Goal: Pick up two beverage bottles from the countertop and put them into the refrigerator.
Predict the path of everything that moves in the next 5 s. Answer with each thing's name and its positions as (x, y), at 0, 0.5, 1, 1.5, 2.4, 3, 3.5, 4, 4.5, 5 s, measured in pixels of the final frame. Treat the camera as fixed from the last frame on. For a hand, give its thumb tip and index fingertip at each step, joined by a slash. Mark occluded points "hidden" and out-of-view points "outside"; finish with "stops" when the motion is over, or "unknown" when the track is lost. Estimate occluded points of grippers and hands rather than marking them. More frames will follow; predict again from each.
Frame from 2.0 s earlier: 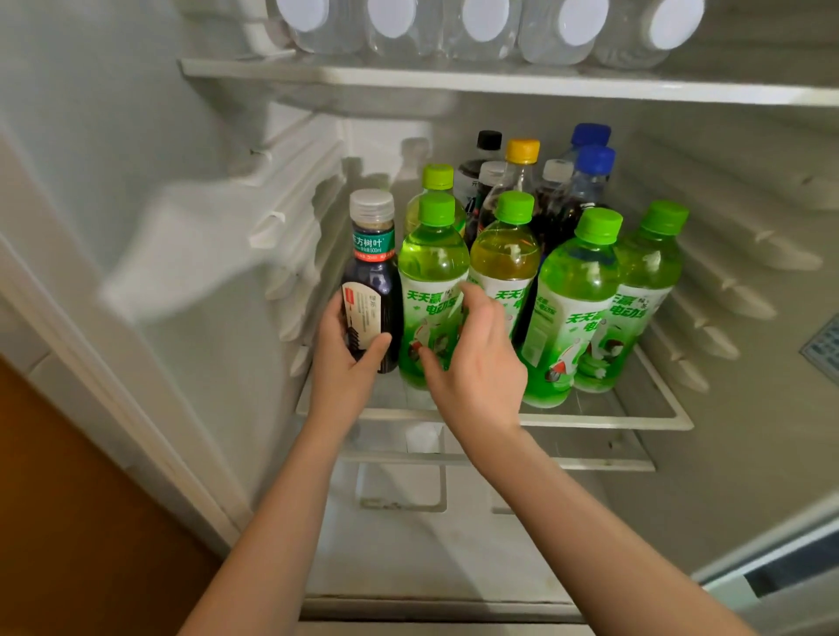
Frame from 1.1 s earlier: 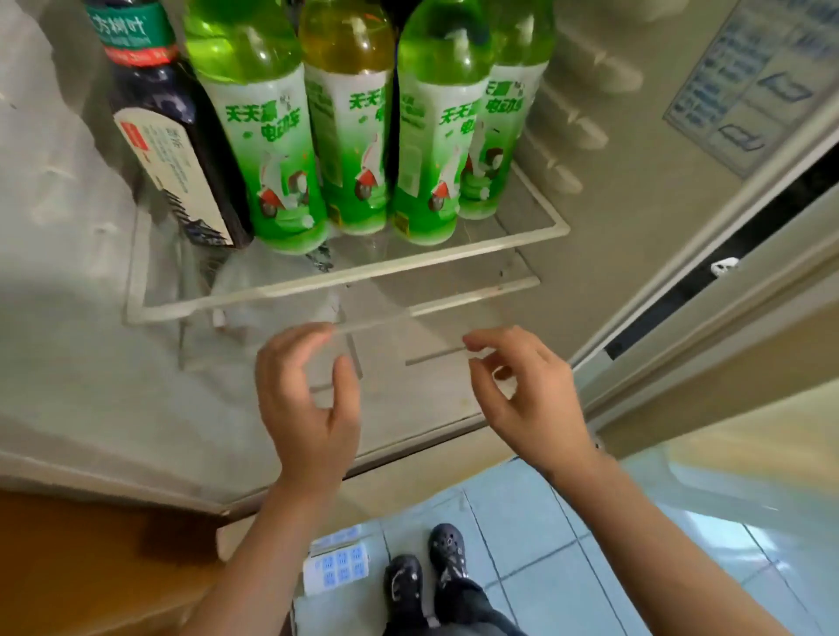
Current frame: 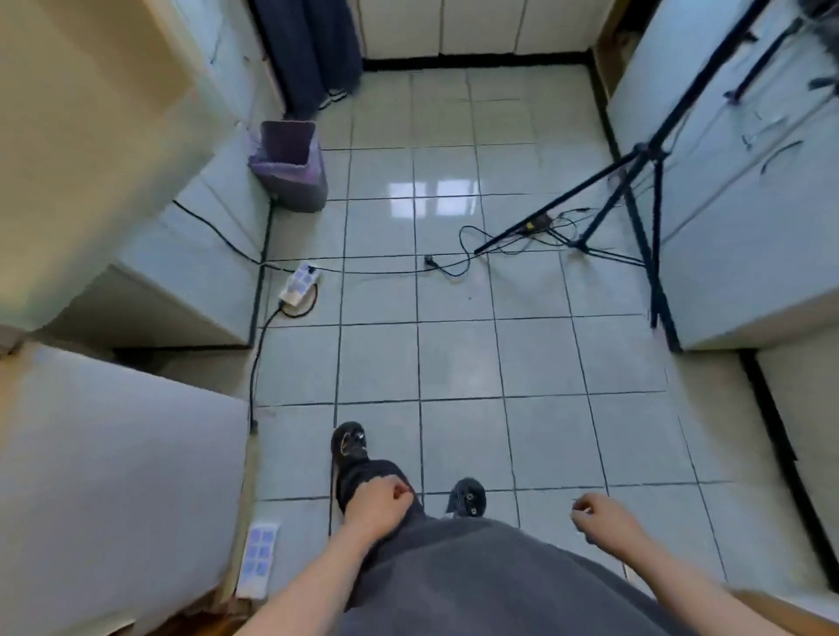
cola bottle with yellow cap and red label: hidden hidden outside outside outside outside outside outside outside (575, 528)
amber tea bottle with white cap: hidden hidden outside outside outside outside outside outside outside (652, 402)
left hand: (407, 493)/(409, 494) (544, 402)/(540, 409) (802, 332)/(783, 331) outside outside outside outside outside outside (591, 569)/(557, 527)
right hand: (572, 516)/(569, 517) (706, 537)/(695, 531) outside outside outside outside outside outside outside (676, 352)/(620, 346)

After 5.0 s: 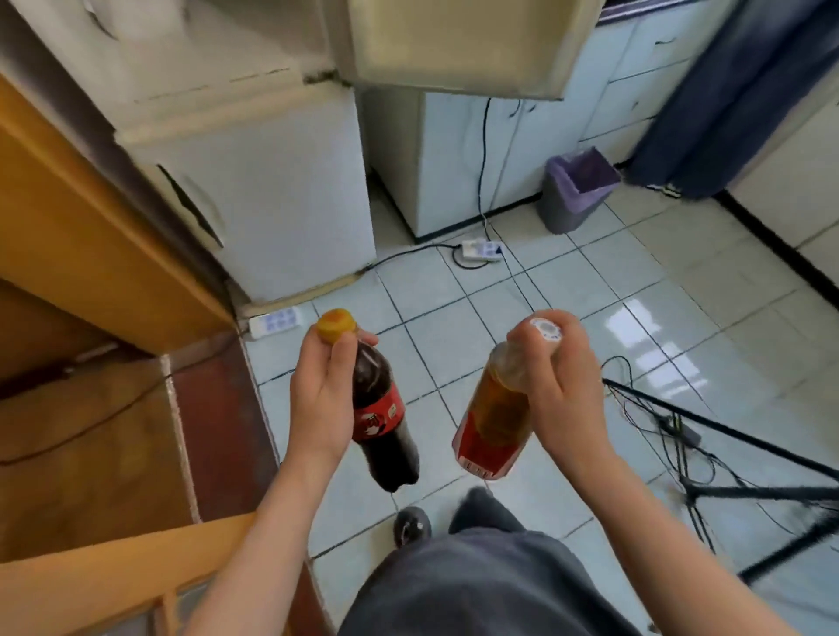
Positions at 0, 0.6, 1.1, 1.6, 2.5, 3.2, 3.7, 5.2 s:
cola bottle with yellow cap and red label: (376, 409) (263, 154) outside outside outside outside outside outside
amber tea bottle with white cap: (499, 410) (350, 142) (266, 11) outside outside outside outside outside
left hand: (349, 329)/(368, 336) (211, 59)/(233, 83) outside outside outside outside outside outside
right hand: (528, 331)/(519, 323) (324, 21)/(322, 29) outside outside outside outside outside outside

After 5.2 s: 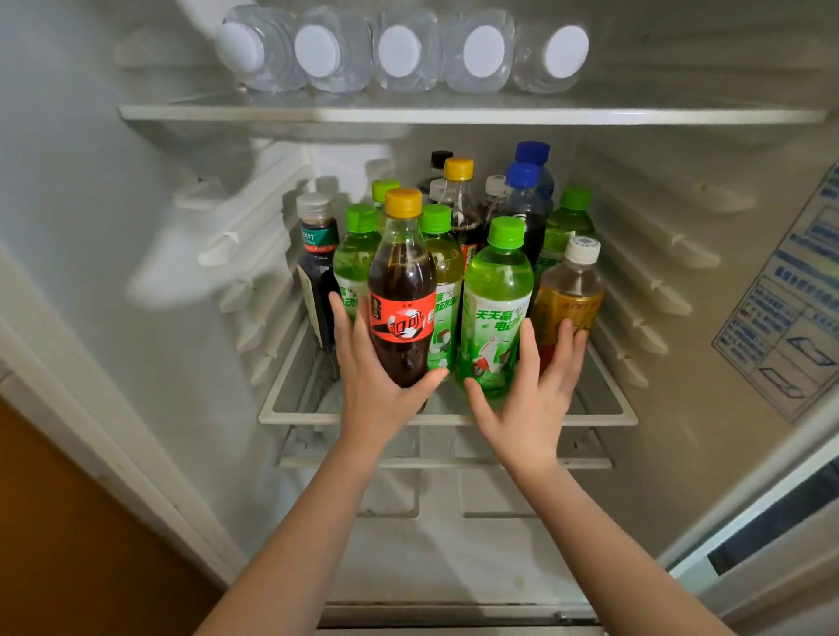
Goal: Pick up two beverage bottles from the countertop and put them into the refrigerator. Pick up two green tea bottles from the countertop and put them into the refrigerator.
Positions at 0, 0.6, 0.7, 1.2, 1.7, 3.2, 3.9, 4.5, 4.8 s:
dark tea bottle with translucent cap: (319, 269) (302, 234) stops
green soda bottle with scooter label: (355, 273) (317, 252) (315, 249) (330, 261) stops
cola bottle with yellow cap and red label: (402, 308) (393, 290) (392, 287) (369, 460) stops
left hand: (445, 362)/(360, 291) (407, 336)/(323, 270) (407, 334)/(322, 267) (394, 353)/(328, 302) outside/(512, 593) unknown
right hand: (473, 370)/(528, 320) (455, 376)/(517, 323) (452, 375)/(513, 323) (459, 379)/(511, 335) outside unknown

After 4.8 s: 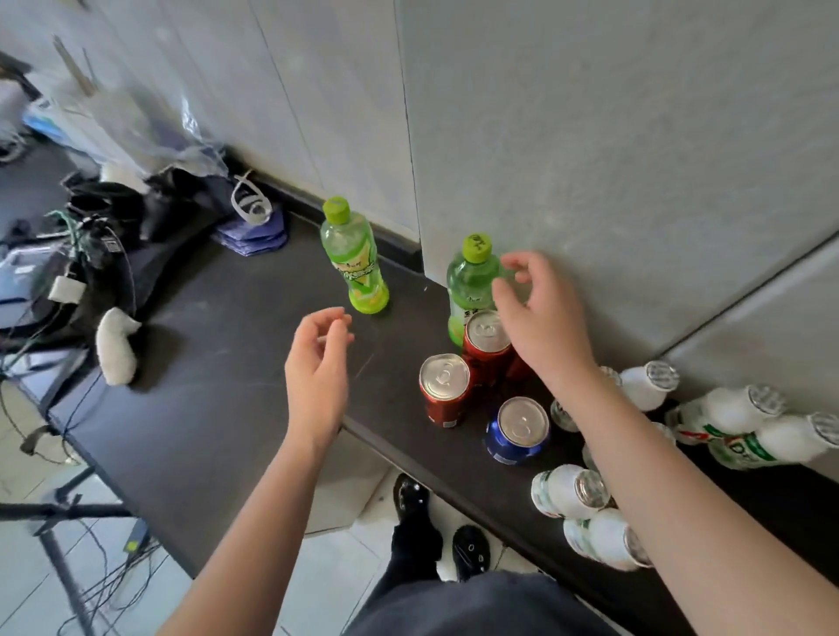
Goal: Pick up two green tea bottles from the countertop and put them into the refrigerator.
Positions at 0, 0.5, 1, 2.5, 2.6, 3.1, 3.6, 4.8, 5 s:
green tea bottle with yellow-green label: (354, 258) (358, 253) (334, 275) hidden hidden hidden hidden hidden hidden
green tea bottle with pale green label: (472, 288) (465, 281) (433, 279) outside hidden hidden hidden hidden hidden
left hand: (338, 321)/(348, 310) (353, 222)/(342, 206) (307, 229)/(310, 234) unknown
right hand: (496, 279)/(501, 258) (458, 252)/(471, 241) (426, 246)/(442, 247) unknown

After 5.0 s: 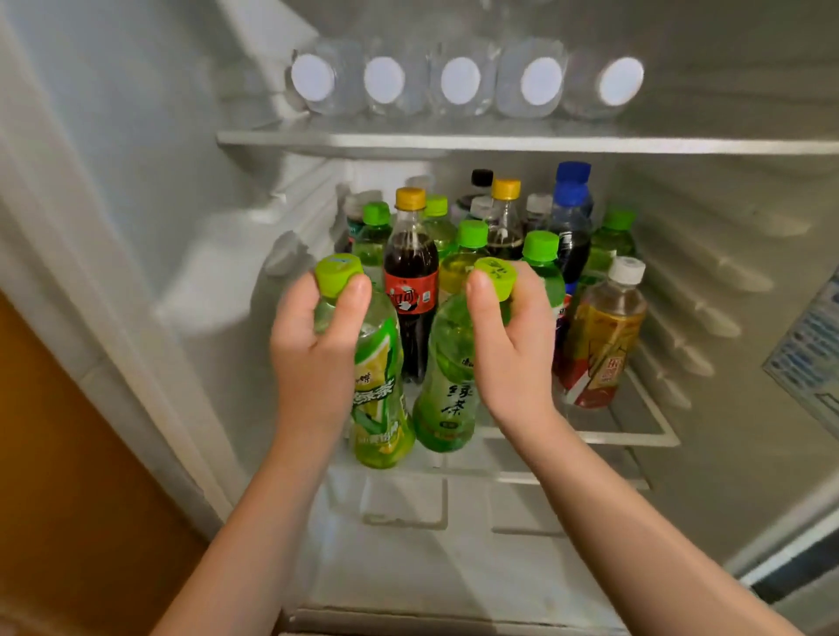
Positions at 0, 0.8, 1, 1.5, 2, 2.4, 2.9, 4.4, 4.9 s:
green tea bottle with yellow-green label: (371, 371) (359, 308) (359, 304) stops
green tea bottle with pale green label: (455, 367) (423, 333) (427, 326) (421, 321) (412, 318) (423, 346) stops
dark soda bottle with blue cap: (574, 180) (574, 180) (574, 180) (574, 180) (574, 180) (574, 180) (583, 197) hidden (577, 210)
left hand: (358, 280)/(369, 282) (399, 316)/(326, 280) (451, 362)/(382, 310) (476, 355)/(453, 316) (453, 348)/(438, 319) (484, 308)/(474, 276) (583, 236)/(592, 164) (584, 240)/(594, 173) (582, 246)/(591, 176)
right hand: (478, 270)/(469, 286) (433, 263)/(441, 223) (504, 288)/(497, 259) (582, 331)/(641, 291) (581, 336)/(638, 295) (634, 213)/(637, 197) (603, 180)/(593, 183) unknown

